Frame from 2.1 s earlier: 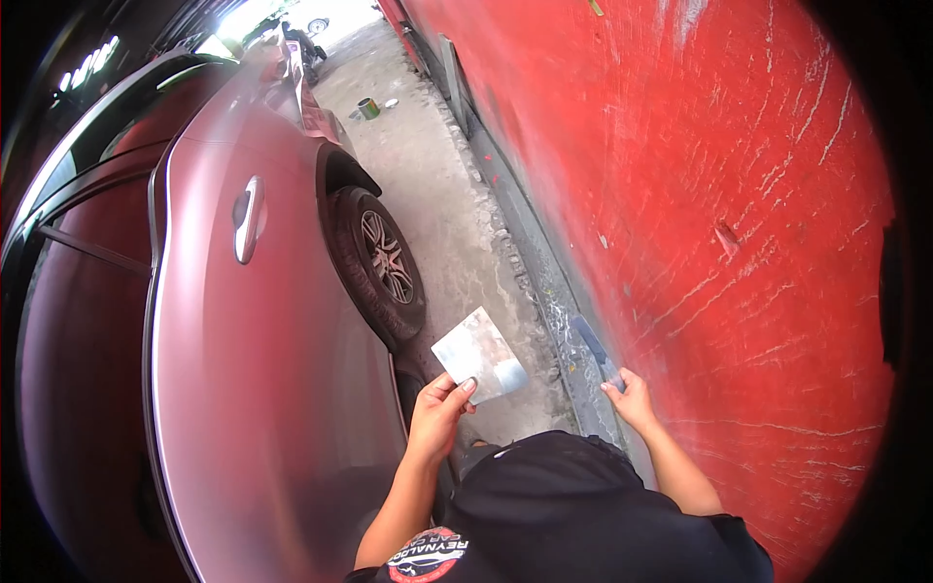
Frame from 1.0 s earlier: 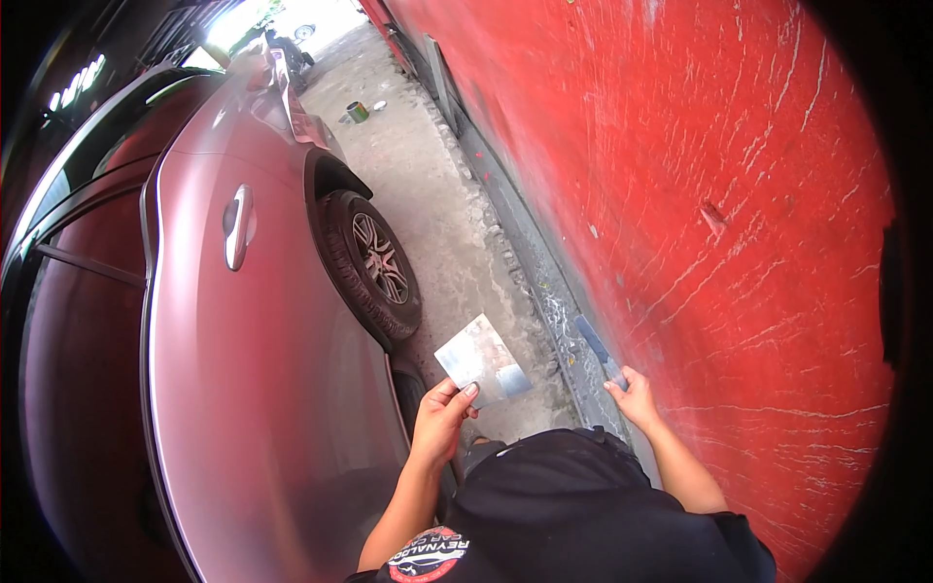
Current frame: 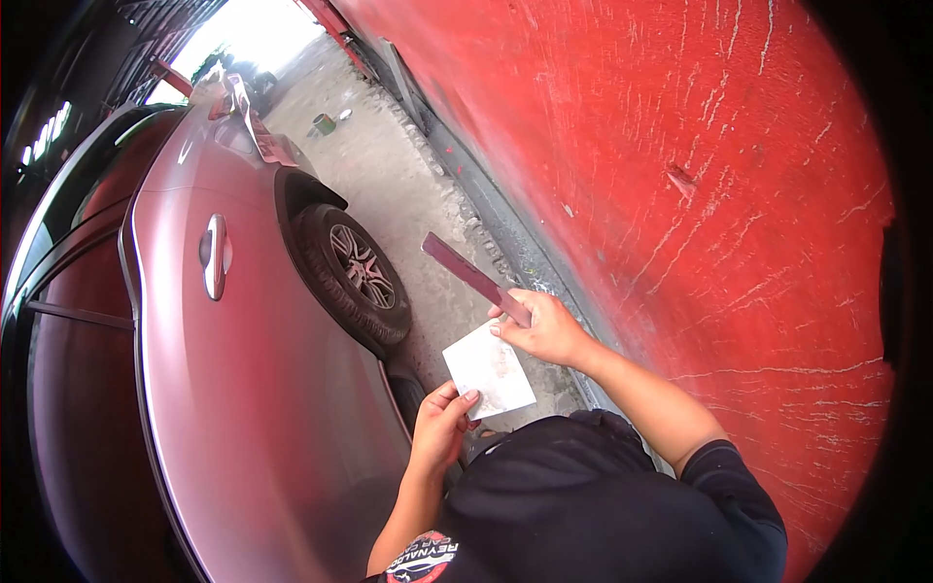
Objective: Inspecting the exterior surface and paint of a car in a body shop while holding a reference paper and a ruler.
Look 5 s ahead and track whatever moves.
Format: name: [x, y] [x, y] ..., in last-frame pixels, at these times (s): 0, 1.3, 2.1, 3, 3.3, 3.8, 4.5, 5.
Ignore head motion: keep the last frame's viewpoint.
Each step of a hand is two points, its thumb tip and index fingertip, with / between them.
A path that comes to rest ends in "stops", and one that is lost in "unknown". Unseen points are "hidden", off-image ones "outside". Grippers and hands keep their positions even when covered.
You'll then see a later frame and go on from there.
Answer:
square metal spreader sheet: [488, 370] [474, 358] [458, 354] [465, 368] [460, 371] [455, 360] stops
long steel ruler: [478, 278] [481, 272] [574, 304] [565, 289] [555, 290] [555, 277] [567, 274] [556, 274]
left hand: [473, 391]/[479, 384] [460, 383]/[466, 376] [449, 379]/[449, 380] [455, 393]/[454, 390] [451, 396]/[450, 393] [445, 386]/[445, 385] stops
right hand: [497, 331]/[501, 316] [495, 325]/[504, 304] [586, 347]/[599, 339] [583, 336]/[578, 335] [572, 336]/[571, 337] [574, 302]/[543, 318] [588, 296]/[549, 314] [574, 305]/[552, 310]

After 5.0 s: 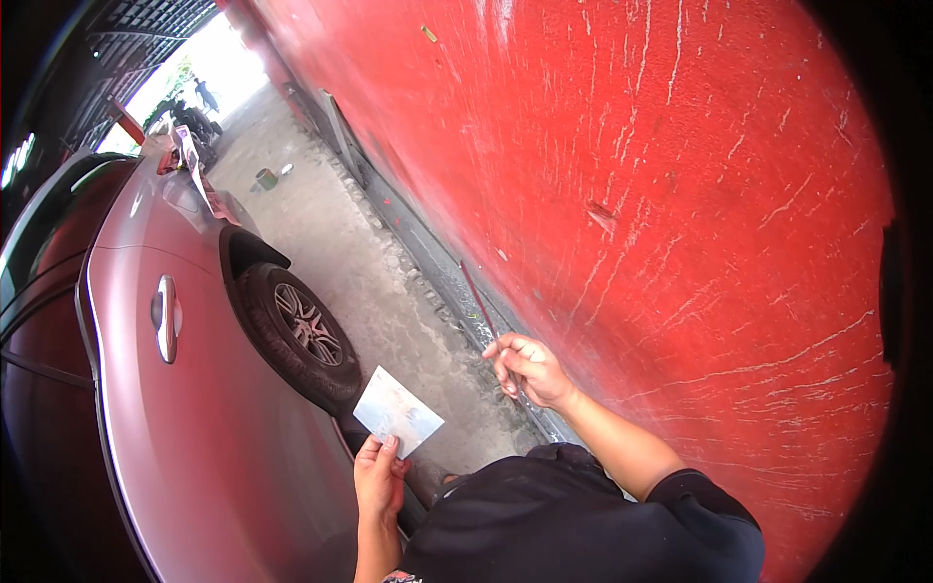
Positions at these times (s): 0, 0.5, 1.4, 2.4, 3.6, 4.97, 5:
square metal spreader sheet: [398, 412] [394, 415] [419, 395] [413, 444] [419, 450] [426, 431] [423, 432]
long steel ruler: [488, 321] [478, 315] [427, 369] [413, 400] [413, 408] [397, 387] [393, 389]
left hand: [391, 437]/[391, 437] [389, 439]/[388, 442] [413, 418]/[428, 403] [407, 454]/[427, 437] [412, 462]/[426, 442] [415, 449]/[420, 435] [414, 447]/[419, 434]
right hand: [508, 348]/[488, 355] [486, 354]/[498, 357] [429, 388]/[429, 394] [480, 333]/[441, 307] [475, 357]/[429, 334] [559, 436]/[568, 434] [568, 446]/[579, 447]

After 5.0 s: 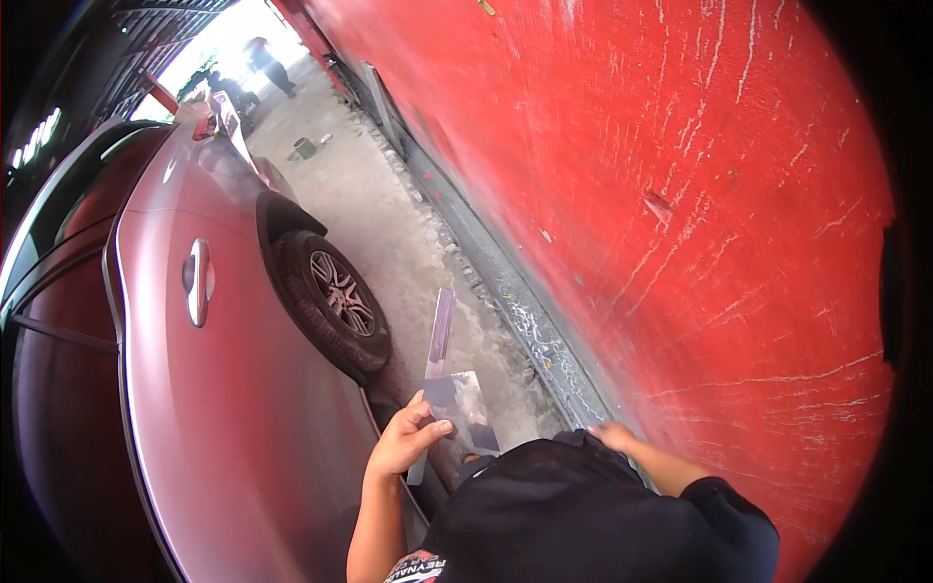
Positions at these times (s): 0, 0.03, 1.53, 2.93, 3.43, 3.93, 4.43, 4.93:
square metal spreader sheet: [461, 411] [457, 412] [414, 381] [432, 374] [431, 376] [425, 377] stops
long steel ruler: [434, 364] [431, 366] [513, 312] [463, 453] [456, 444] [459, 455] stops
left hand: [448, 429]/[454, 415] [448, 427]/[452, 413] [416, 405]/[419, 396] [441, 400]/[424, 384] [441, 402]/[423, 384] [434, 402]/[415, 385] stops
right hand: [585, 425]/[593, 424] [592, 437]/[602, 439] [519, 354]/[523, 356] [488, 455]/[500, 440] [482, 448]/[488, 430] [483, 460]/[491, 441] stops

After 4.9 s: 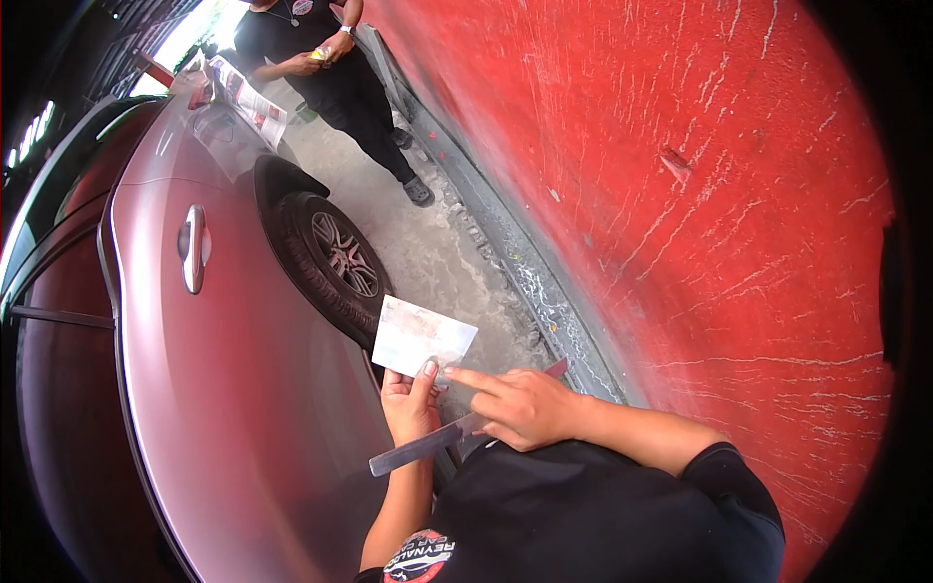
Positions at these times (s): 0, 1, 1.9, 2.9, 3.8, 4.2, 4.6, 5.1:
square metal spreader sheet: [423, 341] [441, 343] [472, 344] [504, 345] [477, 341] [454, 352] [424, 355] [381, 360]
long steel ruler: [464, 426] [534, 299] [510, 299] [432, 329] [404, 343] [391, 364] [354, 368] [310, 376]
left hand: [430, 365]/[413, 348] [436, 369]/[434, 366] [467, 369]/[472, 359] [488, 370]/[490, 368] [462, 368]/[463, 368] [443, 379]/[444, 379] [415, 385]/[415, 379] [376, 390]/[374, 379]
right hand: [488, 430]/[495, 413] [560, 335]/[554, 333] [511, 325]/[516, 325] [476, 330]/[467, 337] [597, 393]/[600, 388] [592, 387]/[595, 386] [596, 397]/[599, 398] [595, 395]/[601, 397]

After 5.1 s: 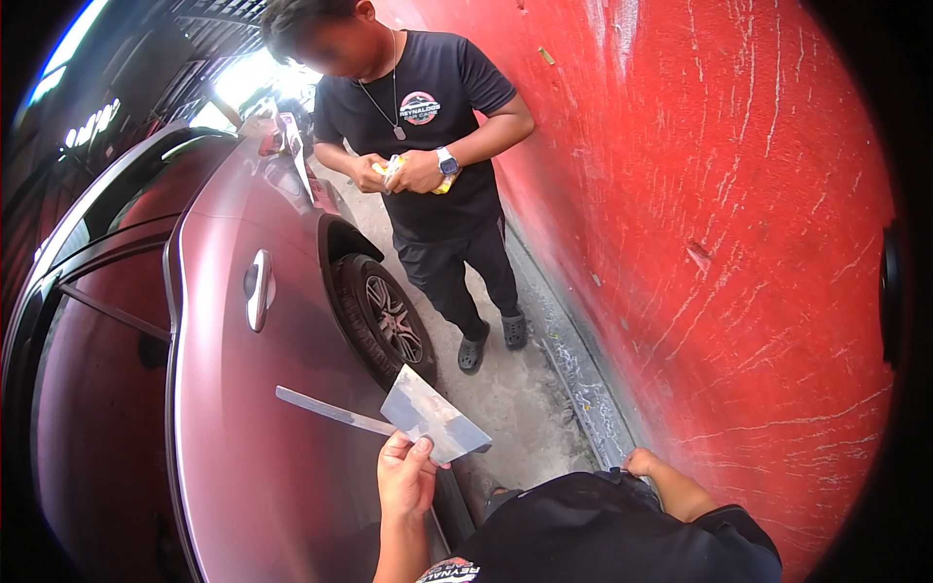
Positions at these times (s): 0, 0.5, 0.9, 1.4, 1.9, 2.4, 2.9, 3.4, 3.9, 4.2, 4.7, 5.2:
square metal spreader sheet: [433, 417] [430, 415] [433, 415] [457, 416] [497, 424] [513, 424] [493, 426] [435, 449] [421, 461] [426, 454] [452, 437] [481, 426]
long steel ruler: [367, 423] [360, 423] [362, 421] [381, 422] [430, 423] [446, 420] [420, 430] [363, 461] [351, 477] [358, 467] [384, 446] [418, 436]
small yellow packet: hidden hidden hidden hidden hidden [330, 179] [330, 179] [330, 179] [440, 287] [474, 303] [548, 366] [576, 400]
left hand: [425, 442]/[424, 432] [423, 442]/[420, 431] [425, 440]/[423, 429] [449, 443]/[447, 434] [491, 448]/[491, 441] [509, 448]/[507, 446] [488, 451]/[485, 443] [434, 472]/[430, 466] [422, 484]/[417, 476] [425, 476]/[421, 468] [446, 459]/[444, 451] [472, 450]/[471, 445]
right hand: [620, 469]/[626, 470] [621, 464]/[627, 465] [623, 466]/[631, 468] [623, 468]/[629, 471] [621, 477]/[629, 482] [636, 512]/[642, 511] [619, 477]/[623, 479] [520, 388]/[521, 379] [451, 263]/[452, 283] [491, 300]/[492, 298] [559, 373]/[555, 362] [583, 404]/[583, 399]

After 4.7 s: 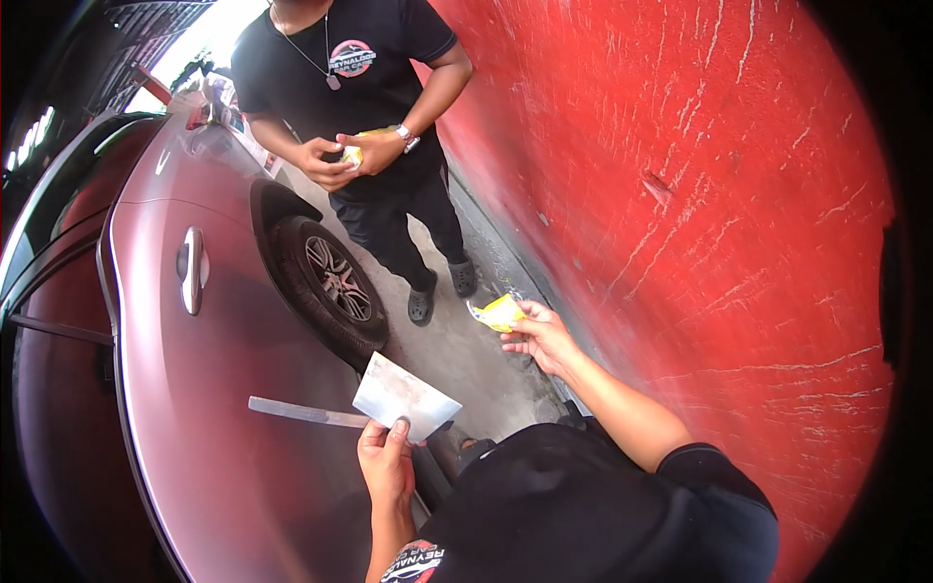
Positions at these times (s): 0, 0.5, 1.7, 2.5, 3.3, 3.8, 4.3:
square metal spreader sheet: [405, 399] [435, 384] [425, 385] [426, 380] [425, 377] [431, 379] [434, 381]
long steel ruler: [335, 418] [370, 403] stops
small yellow packet: [499, 313] [533, 347] [545, 364] [552, 362] [558, 359] [559, 362] [558, 367]
left hand: [402, 423]/[399, 415] [428, 411]/[426, 405] [425, 409]/[423, 407] [425, 406]/[425, 402] [425, 403]/[424, 398] [430, 406]/[430, 400] [432, 407]/[431, 401]
right hand: [512, 319]/[507, 308] [541, 350]/[541, 344] [552, 368]/[553, 357] [559, 364]/[557, 350] [565, 360]/[562, 351] [566, 365]/[563, 355] [569, 376]/[561, 360]

